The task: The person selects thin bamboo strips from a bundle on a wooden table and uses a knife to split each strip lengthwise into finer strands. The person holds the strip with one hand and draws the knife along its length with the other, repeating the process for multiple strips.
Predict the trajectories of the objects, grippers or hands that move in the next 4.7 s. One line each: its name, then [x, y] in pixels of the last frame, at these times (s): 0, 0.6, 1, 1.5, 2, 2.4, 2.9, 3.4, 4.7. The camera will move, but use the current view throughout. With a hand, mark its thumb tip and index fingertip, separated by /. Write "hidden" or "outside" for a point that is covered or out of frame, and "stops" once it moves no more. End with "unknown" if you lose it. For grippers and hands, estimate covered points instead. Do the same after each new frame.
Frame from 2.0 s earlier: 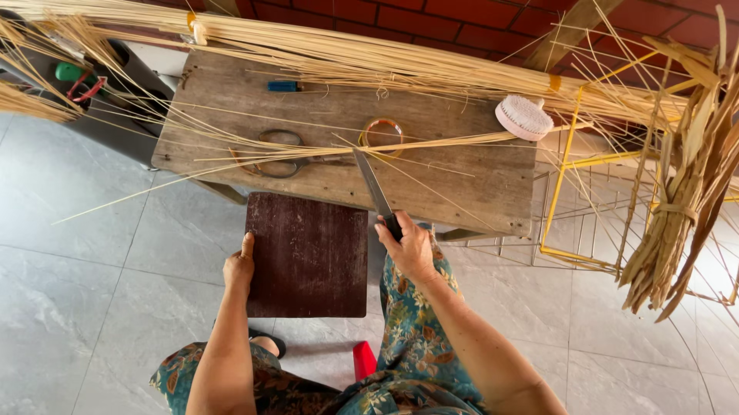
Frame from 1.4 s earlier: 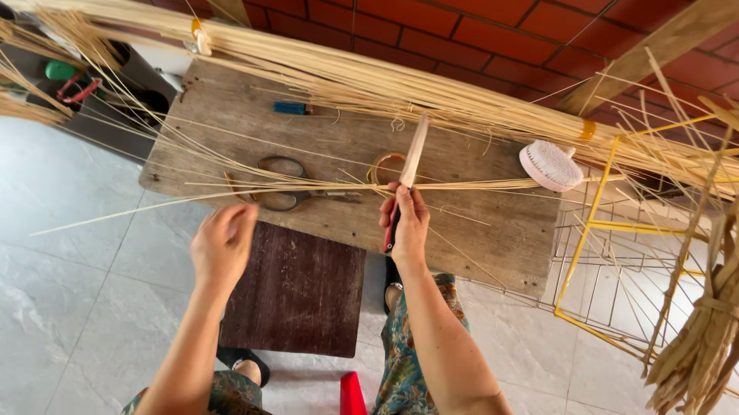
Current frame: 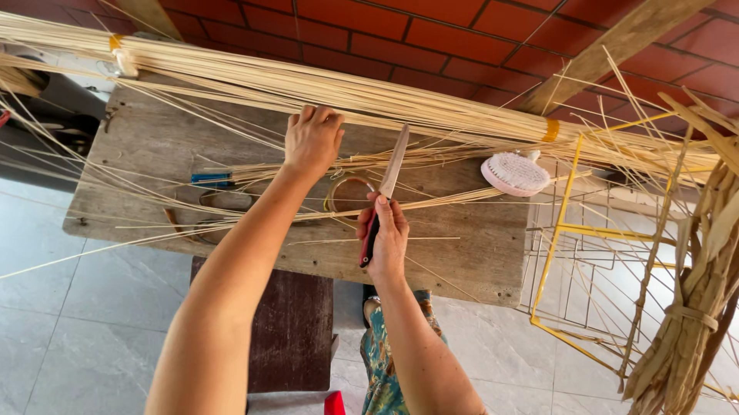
knife with red and black handle: [385, 196] [390, 192] [385, 194] [382, 198] [374, 200] [365, 204] [361, 205] stops
small bunch of thin bamboo strips: [329, 118] [343, 135] [339, 137] [321, 138] [291, 120] [288, 103] [274, 119] [253, 134] [245, 136]
narrow bundle of long bamboo strips: hidden [275, 120] [252, 129] [238, 140] [238, 140] [238, 140] [238, 140] [268, 137] [239, 214]
left hand: [343, 131]/[341, 120] [346, 134]/[338, 121] [350, 144]/[351, 124] [343, 132]/[337, 106] [252, 105]/[258, 90] [259, 89]/[268, 65] [217, 114]/[237, 93] [199, 124]/[196, 114] [238, 136]/[236, 133]
right hand: [382, 198]/[369, 198] [388, 194]/[376, 194] [384, 196]/[371, 195] [380, 197]/[369, 196] [373, 200]/[361, 200] [364, 202]/[354, 201] [358, 205]/[349, 205] [348, 207]/[339, 206] [352, 208]/[343, 207]

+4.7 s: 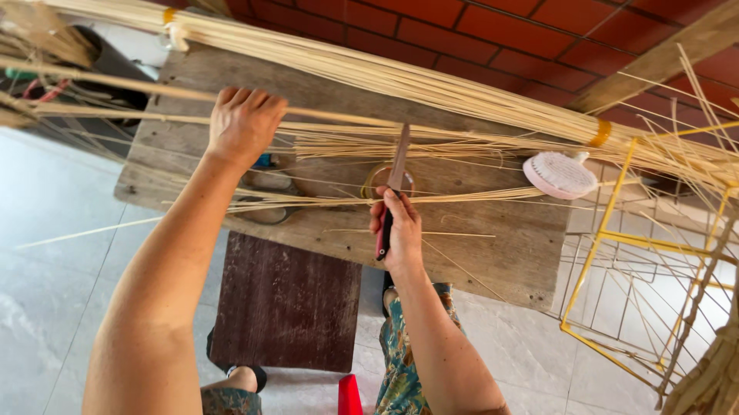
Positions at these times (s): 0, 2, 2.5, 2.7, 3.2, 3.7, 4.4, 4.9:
knife with red and black handle: [393, 191] [382, 244] [386, 275] [376, 315] outside outside outside outside
small bunch of thin bamboo strips: [289, 112] hidden hidden hidden outside outside outside outside
right hand: [390, 193]/[380, 191] [378, 233]/[369, 223] [379, 264]/[369, 252] [368, 305]/[357, 292] outside outside outside outside

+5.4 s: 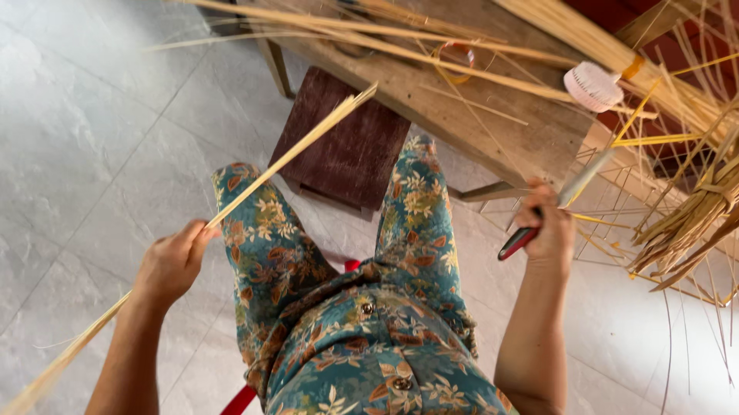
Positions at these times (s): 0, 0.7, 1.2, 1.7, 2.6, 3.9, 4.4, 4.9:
knife with red and black handle: [557, 204] [432, 234] [426, 174] [514, 72] [505, 91] [565, 283] [427, 285] [401, 306]
small bunch of thin bamboo strips: [185, 244] [282, 237] [262, 146] outside [432, 19] [514, 202] stops
single thin bamboo strip: hidden hidden hidden hidden hidden hidden [419, 186] [274, 271]
left hand: [208, 232]/[213, 229] [329, 232]/[323, 227] [293, 152]/[291, 157] unknown
right hand: [542, 190]/[534, 183] [436, 233]/[429, 206] [407, 170]/[403, 169] [496, 62]/[488, 68] [495, 74]/[501, 77] [560, 266]/[551, 265] [403, 278]/[400, 274] [398, 326]/[388, 306]

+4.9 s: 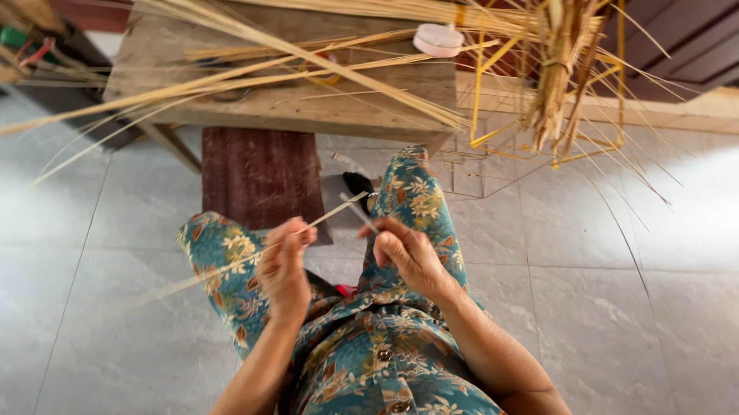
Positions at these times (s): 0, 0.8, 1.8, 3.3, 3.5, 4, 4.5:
knife with red and black handle: [372, 226] [435, 253] [423, 248] [452, 245] [474, 238] [403, 259] [463, 234]
single thin bamboo strip: [248, 259] [295, 278] [349, 277] [345, 274] [340, 273] [349, 274] [337, 271]
left hand: [297, 237]/[302, 226] [374, 261]/[385, 248] [361, 275]/[371, 275] [355, 275]/[366, 274] [346, 276]/[356, 276] [360, 272]/[367, 270] [347, 272]/[357, 271]
right hand: [376, 239]/[364, 236] [430, 225]/[411, 214] [416, 244]/[411, 230] [447, 231]/[444, 219] [471, 221]/[468, 206] [400, 256]/[394, 235] [461, 219]/[458, 203]

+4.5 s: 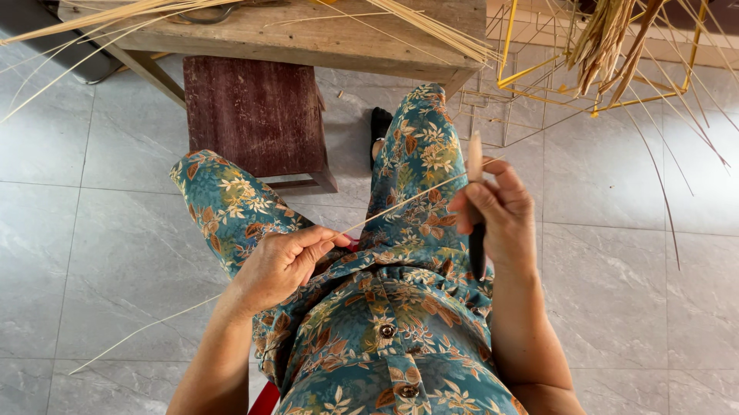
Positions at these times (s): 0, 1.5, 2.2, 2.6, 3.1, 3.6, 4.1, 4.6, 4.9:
knife with red and black handle: [476, 203] [495, 196] [417, 217] [462, 198] [399, 227] [398, 224] [426, 215] [466, 200] [484, 196]
single thin bamboo strip: [323, 242] [291, 237] [291, 258] [333, 229] [347, 232] [358, 225] [358, 226] [341, 227] [323, 231]
left hand: [334, 244]/[346, 242] [334, 222]/[342, 211] [357, 226]/[361, 219] [342, 231]/[350, 224] [357, 233]/[364, 227] [358, 234]/[363, 225] [349, 236]/[356, 227] [327, 238]/[334, 227] [307, 241]/[314, 230]
right hand: [475, 184]/[474, 164] [492, 175]/[491, 147] [409, 202]/[404, 186] [460, 178]/[455, 164] [395, 225]/[388, 197] [395, 223]/[389, 205] [421, 209]/[416, 192] [463, 184]/[458, 169] [484, 178]/[482, 164]

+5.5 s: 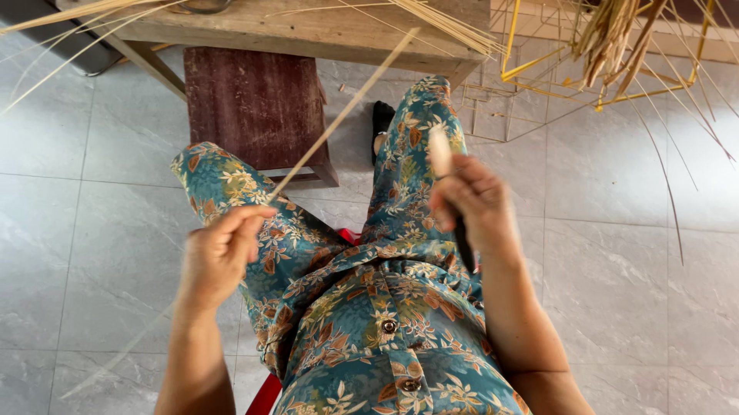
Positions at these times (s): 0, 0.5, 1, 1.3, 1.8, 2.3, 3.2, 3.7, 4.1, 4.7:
knife with red and black handle: [450, 196] [388, 207] [474, 192] [415, 208] [426, 206] [411, 209] [395, 217] [430, 205] [438, 209] [477, 189]
single thin bamboo strip: [248, 225] [347, 220] [328, 221] [323, 230] [337, 223] [348, 221] [336, 229] [358, 218] [344, 224] [326, 225]
left hand: [260, 218]/[272, 213] [340, 226]/[351, 218] [329, 228]/[339, 222] [351, 223]/[360, 214] [343, 226]/[353, 223] [351, 224]/[361, 221] [352, 222]/[361, 219] [352, 226]/[362, 221] [348, 226]/[359, 223] [335, 224]/[348, 221]
right hand: [452, 179]/[447, 156] [384, 209]/[379, 183] [470, 179]/[472, 140] [407, 207]/[406, 183] [420, 201]/[419, 180] [415, 210]/[412, 188] [391, 220]/[388, 192] [423, 195]/[420, 177] [435, 197]/[429, 166] [470, 175]/[471, 143]

